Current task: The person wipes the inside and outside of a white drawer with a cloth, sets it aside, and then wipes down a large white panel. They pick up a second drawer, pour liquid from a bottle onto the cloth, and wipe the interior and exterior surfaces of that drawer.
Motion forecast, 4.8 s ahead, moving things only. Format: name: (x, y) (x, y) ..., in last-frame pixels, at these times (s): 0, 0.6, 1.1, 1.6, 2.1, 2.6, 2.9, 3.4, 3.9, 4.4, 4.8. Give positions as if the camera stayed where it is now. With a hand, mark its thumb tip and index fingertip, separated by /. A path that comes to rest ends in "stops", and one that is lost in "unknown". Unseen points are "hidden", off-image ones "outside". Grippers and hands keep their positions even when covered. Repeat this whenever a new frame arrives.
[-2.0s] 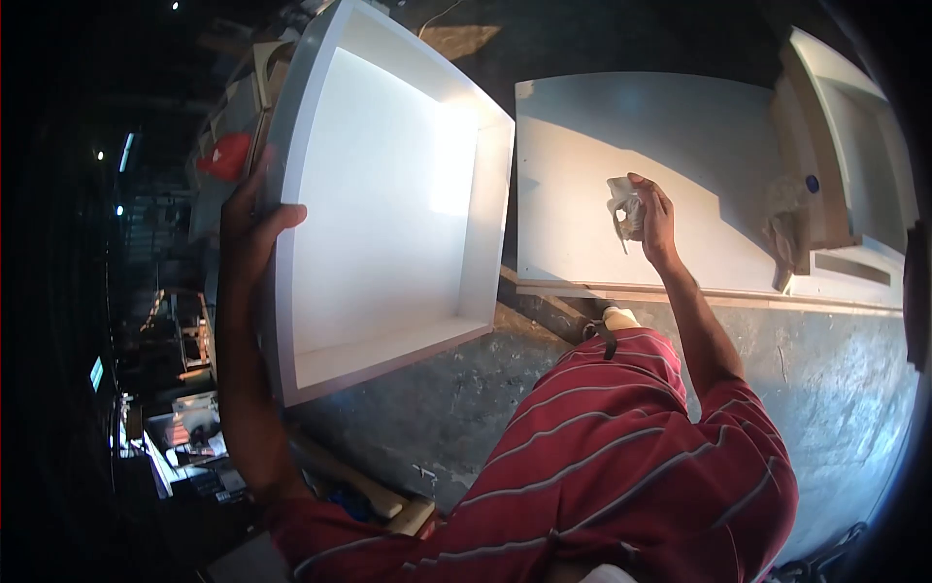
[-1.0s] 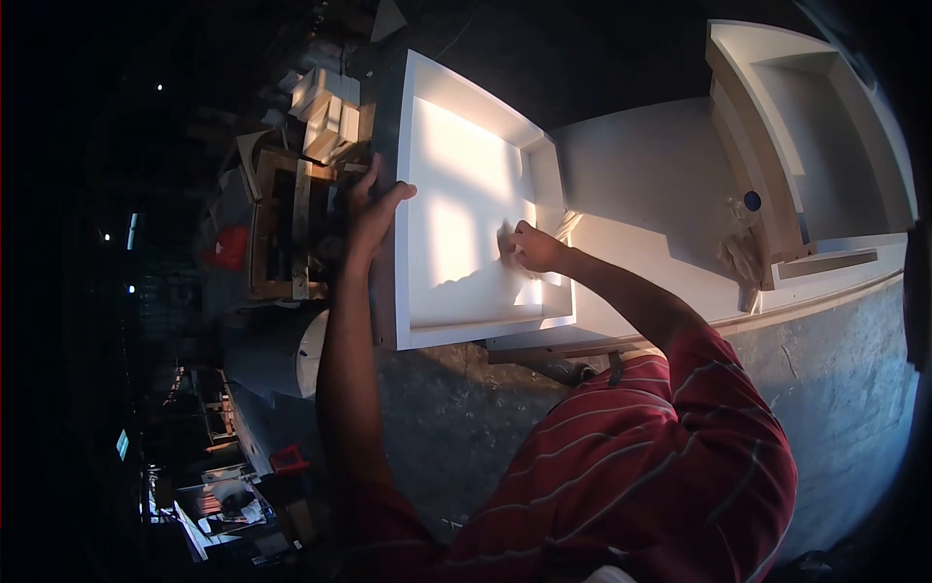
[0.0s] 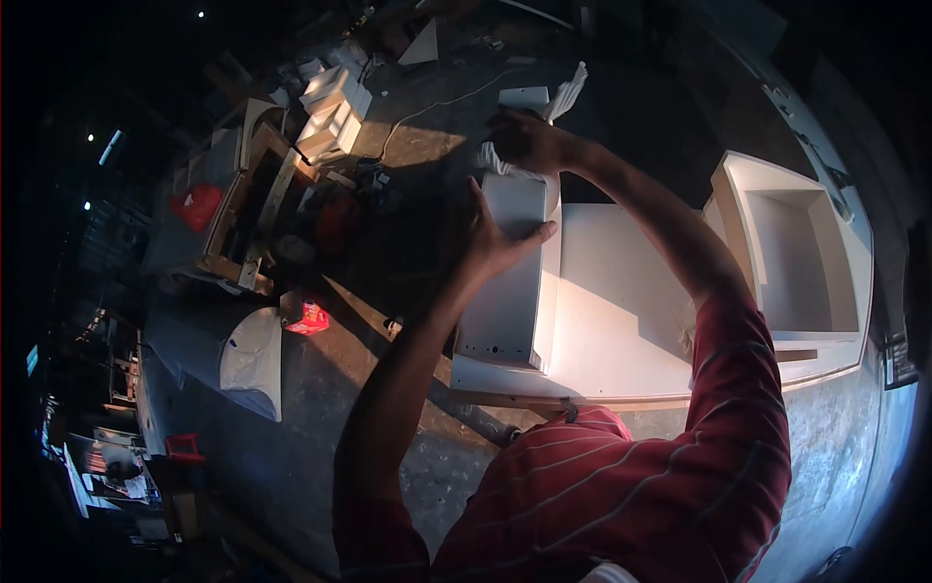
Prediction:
white wooden drawer: (521, 248) (532, 245) (526, 271) (525, 241) (527, 219) (549, 231) (552, 237) (524, 236) (516, 234) (497, 249) (497, 242)
small off-white rag: (532, 124) (542, 120) (520, 164) (486, 283) (570, 77) (561, 75) (549, 155) (479, 147) (509, 194) (441, 155) (450, 138)
left hand: (553, 225)/(473, 170) (574, 232)/(484, 171) (472, 231)/(441, 201) (563, 358)/(478, 280) (572, 285)/(515, 226) (561, 240)/(510, 183) (545, 238)/(507, 178) (476, 237)/(444, 191) (470, 234)/(427, 199) (440, 241)/(404, 221) (440, 237)/(410, 218)
right hand: (505, 147)/(500, 139) (541, 119)/(534, 110) (529, 111)/(510, 96) (522, 299)/(485, 281) (558, 67)/(555, 66) (568, 84)/(558, 73) (536, 163)/(537, 147) (468, 154)/(463, 141) (527, 188)/(523, 181) (444, 157)/(443, 144) (468, 121)/(458, 118)

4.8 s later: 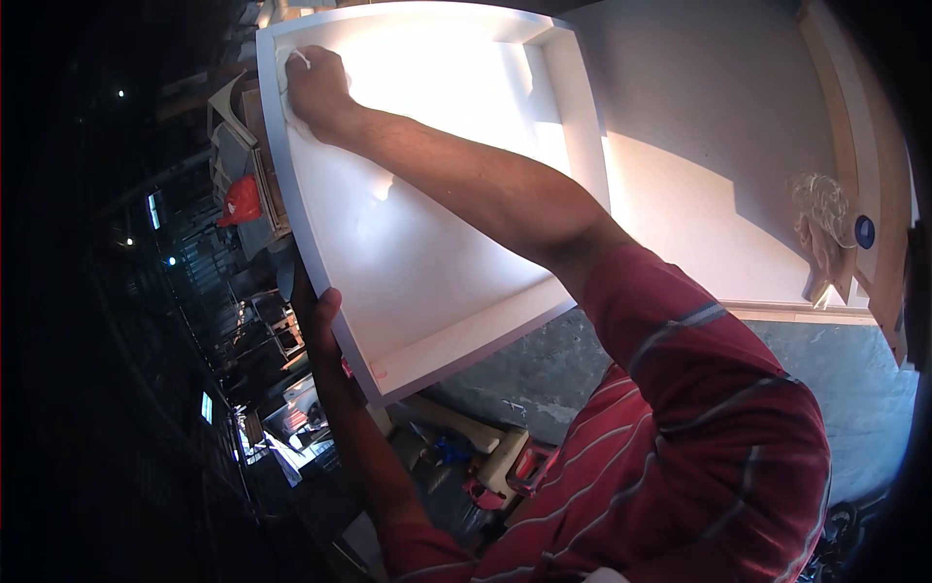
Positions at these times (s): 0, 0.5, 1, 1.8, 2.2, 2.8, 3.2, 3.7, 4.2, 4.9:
white wooden drawer: (430, 197) (431, 187) (431, 185) (446, 224) (449, 253) (449, 262) (439, 259) (456, 259) (465, 244) (458, 182)
small off-white rag: (296, 90) outside (275, 31) (564, 177) (560, 263) (471, 344) (379, 403) (420, 504) (569, 339) (650, 185)
left hand: (331, 287)/(315, 238) (326, 279)/(322, 240) (327, 281)/(322, 240) (339, 286)/(320, 227) (353, 284)/(305, 220) (342, 281)/(334, 228) (379, 289)/(337, 211) (391, 284)/(321, 198) (379, 260)/(321, 192) (343, 314)/(319, 259)
right hand: (293, 53)/(286, 56) outside (293, 46)/(282, 33) (580, 190)/(578, 179) (564, 281)/(558, 277) (412, 382)/(402, 374) (411, 422)/(394, 412) (404, 529)/(380, 488) (579, 291)/(547, 273) (608, 141)/(627, 124)

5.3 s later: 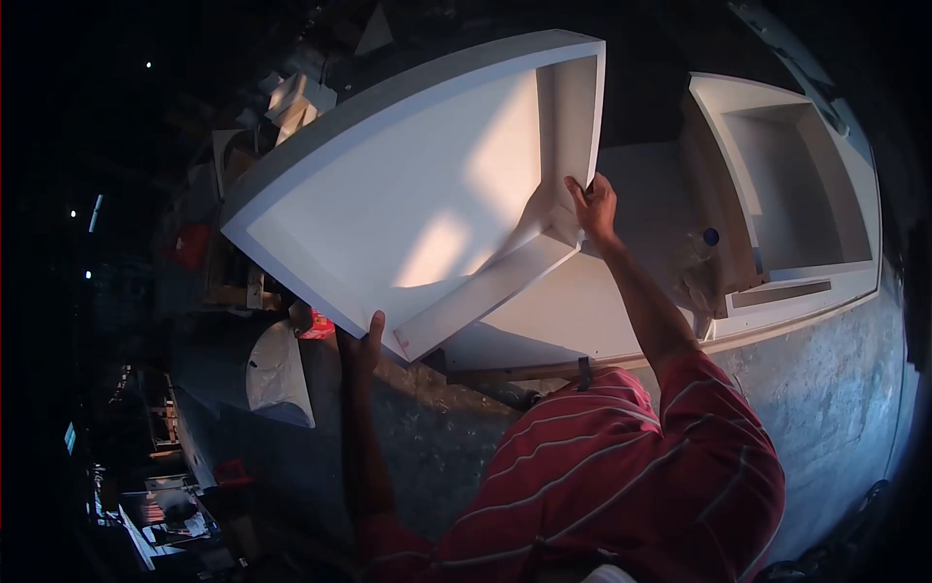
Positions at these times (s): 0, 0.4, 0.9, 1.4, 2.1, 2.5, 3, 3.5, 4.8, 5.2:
white wooden drawer: (437, 204) (470, 235) (426, 227) (433, 266) (462, 265) (460, 273) (467, 277) (459, 276) (482, 250) (491, 232)
small off-white rag: (575, 256) (588, 222) (616, 136) (544, 84) (517, 118) (478, 134) (370, 277) (365, 341) (385, 352) (398, 297)
left hand: (375, 315)/(358, 293) (427, 340)/(415, 331) (461, 303)/(462, 296) (467, 366)/(446, 351) (442, 334)/(387, 319) (443, 334)/(385, 317) (467, 341)/(395, 323) (441, 362)/(331, 335) (433, 360)/(331, 338) (433, 369)/(338, 329)
right hand: (564, 180)/(580, 186) (582, 191)/(599, 197) (507, 130)/(493, 105) (472, 152)/(436, 141) (500, 160)/(468, 154) (494, 160)/(468, 158) (283, 175)/(275, 154) (402, 344)/(379, 334) (405, 346)/(376, 360) (413, 313)/(388, 289)

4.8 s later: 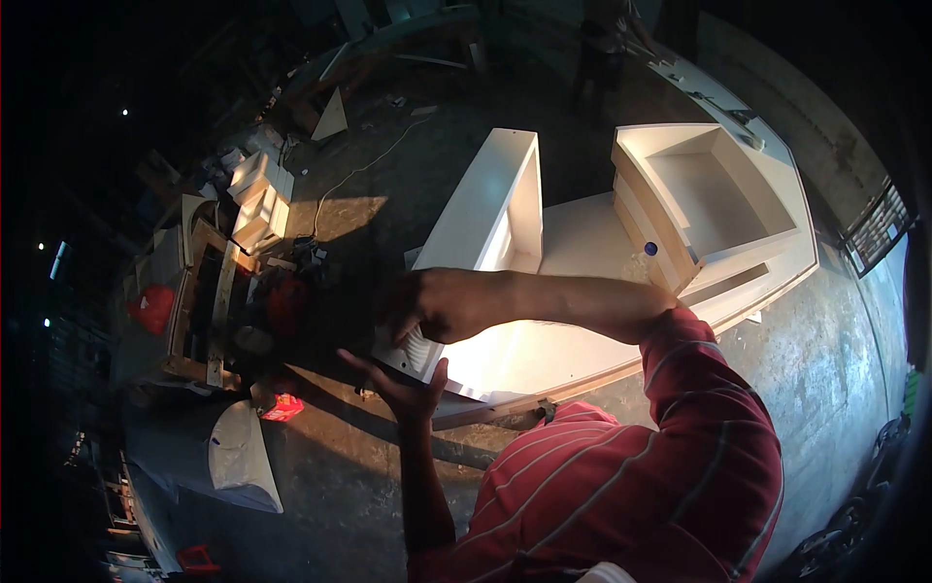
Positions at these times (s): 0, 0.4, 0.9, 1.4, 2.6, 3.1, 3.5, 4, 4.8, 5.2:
white wooden drawer: (481, 255) (487, 239) (473, 249) (480, 260) (464, 276) (451, 302) (465, 281) (478, 257) (477, 238) (443, 233)
small off-white rag: (408, 338) (415, 295) (520, 103) (554, 103) (384, 333) (413, 247) (510, 132) (501, 147) (521, 200) (486, 171)
left hand: (443, 357)/(344, 346) (445, 363)/(350, 339) (448, 370)/(358, 344) (449, 364)/(351, 341) (447, 358)/(356, 341) (444, 357)/(346, 344) (442, 360)/(345, 344) (438, 365)/(341, 348) (435, 283)/(374, 229) (360, 362)/(318, 314)
right hand: (426, 332)/(400, 346) (429, 306)/(405, 289) (512, 104)/(504, 99) (547, 97)/(543, 96) (408, 339)/(379, 333) (418, 246)/(402, 239) (508, 135)/(503, 127) (504, 145)/(504, 139) (512, 200)/(520, 197) (493, 163)/(489, 151)

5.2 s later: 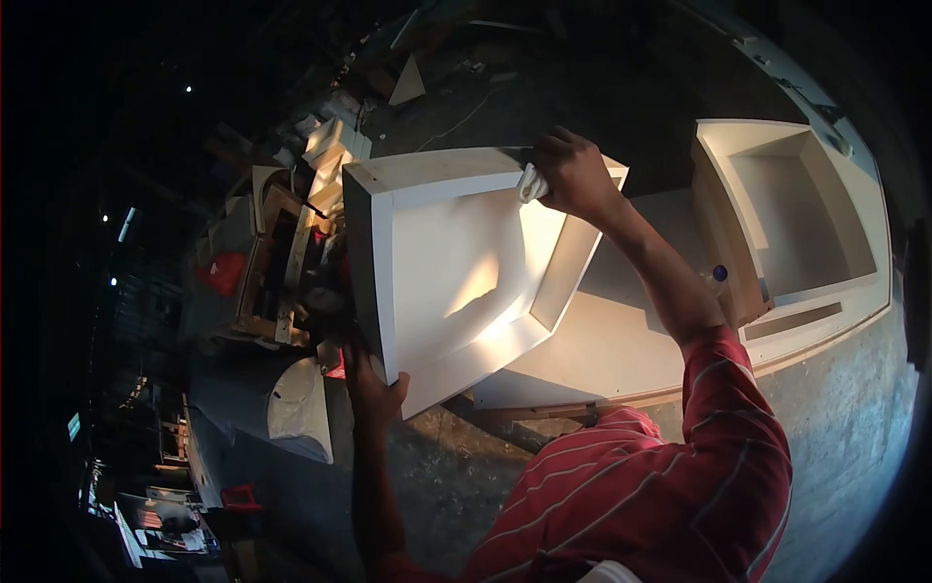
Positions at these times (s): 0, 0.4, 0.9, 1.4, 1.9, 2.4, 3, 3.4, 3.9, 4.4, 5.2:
white wooden drawer: (466, 270) (434, 320) (522, 312) (548, 304) (559, 315) (563, 309) stops
small off-white rag: (532, 182) (455, 169) (512, 194) (534, 226) (543, 230) (504, 296) (628, 379) (782, 368) (763, 378) (719, 252) (677, 266)
clear plastic bottle with blue cap: (711, 281) (711, 281) (711, 281) (711, 281) (711, 281) (711, 281) (711, 281) (711, 281) (705, 287) (702, 301) (697, 324)
left hand: (395, 369)/(356, 322) (395, 393)/(371, 368) (454, 370)/(449, 372) (480, 344)/(478, 348) (487, 346)/(484, 350) (496, 300)/(510, 287) (592, 407)/(601, 397) (610, 394)/(610, 386) (715, 300)/(694, 264) (695, 310)/(686, 290) (708, 332)/(690, 303)
right hand: (540, 172)/(536, 160) (456, 170)/(455, 157) (507, 190)/(496, 188) (533, 216)/(528, 216) (541, 231)/(535, 221) (517, 293)/(508, 290) (648, 396)/(654, 385) (798, 365)/(794, 368) (777, 367)/(773, 374) (769, 259)/(767, 249) (704, 327)/(702, 317)

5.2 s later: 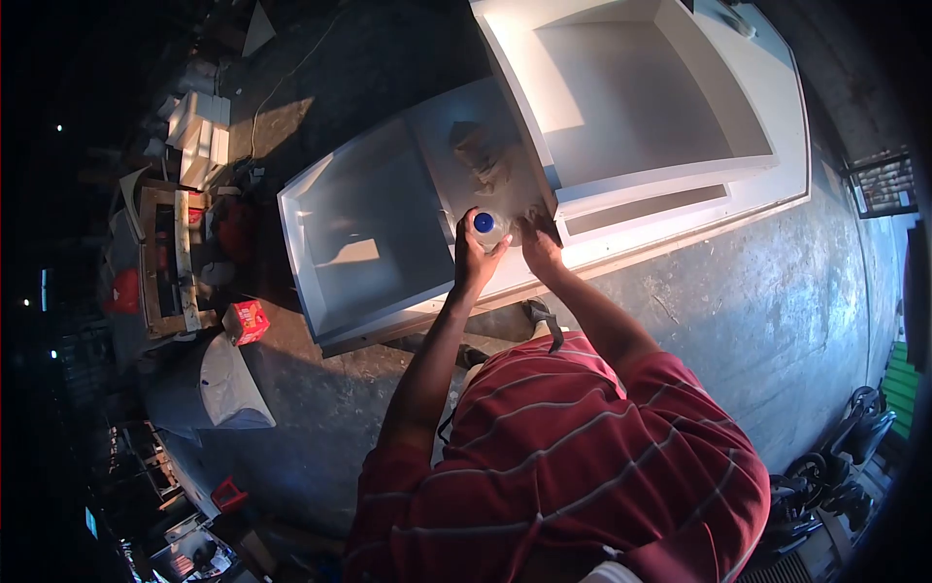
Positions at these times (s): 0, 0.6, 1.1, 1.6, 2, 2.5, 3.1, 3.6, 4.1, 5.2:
large white ribbed cloth: (536, 222) (474, 292) (355, 310) (336, 281) (289, 255) (214, 267) (280, 282) (278, 295) (203, 260) (207, 261)
left hand: (508, 235)/(478, 206) (409, 278)/(442, 246) (343, 300)/(352, 284) (311, 276)/(337, 255) (225, 270)/(255, 249) (156, 249)/(183, 224) (271, 270)/(285, 272) (258, 276)/(268, 267) (172, 244)/(170, 235) (245, 281)/(261, 263)
right hand: (526, 224)/(524, 212) (497, 258)/(476, 265) (362, 319)/(359, 291) (349, 295)/(346, 254) (313, 232)/(309, 227) (246, 258)/(239, 228) (250, 248)/(265, 247) (254, 256)/(263, 256) (185, 227)/(183, 202) (156, 201)/(163, 199)

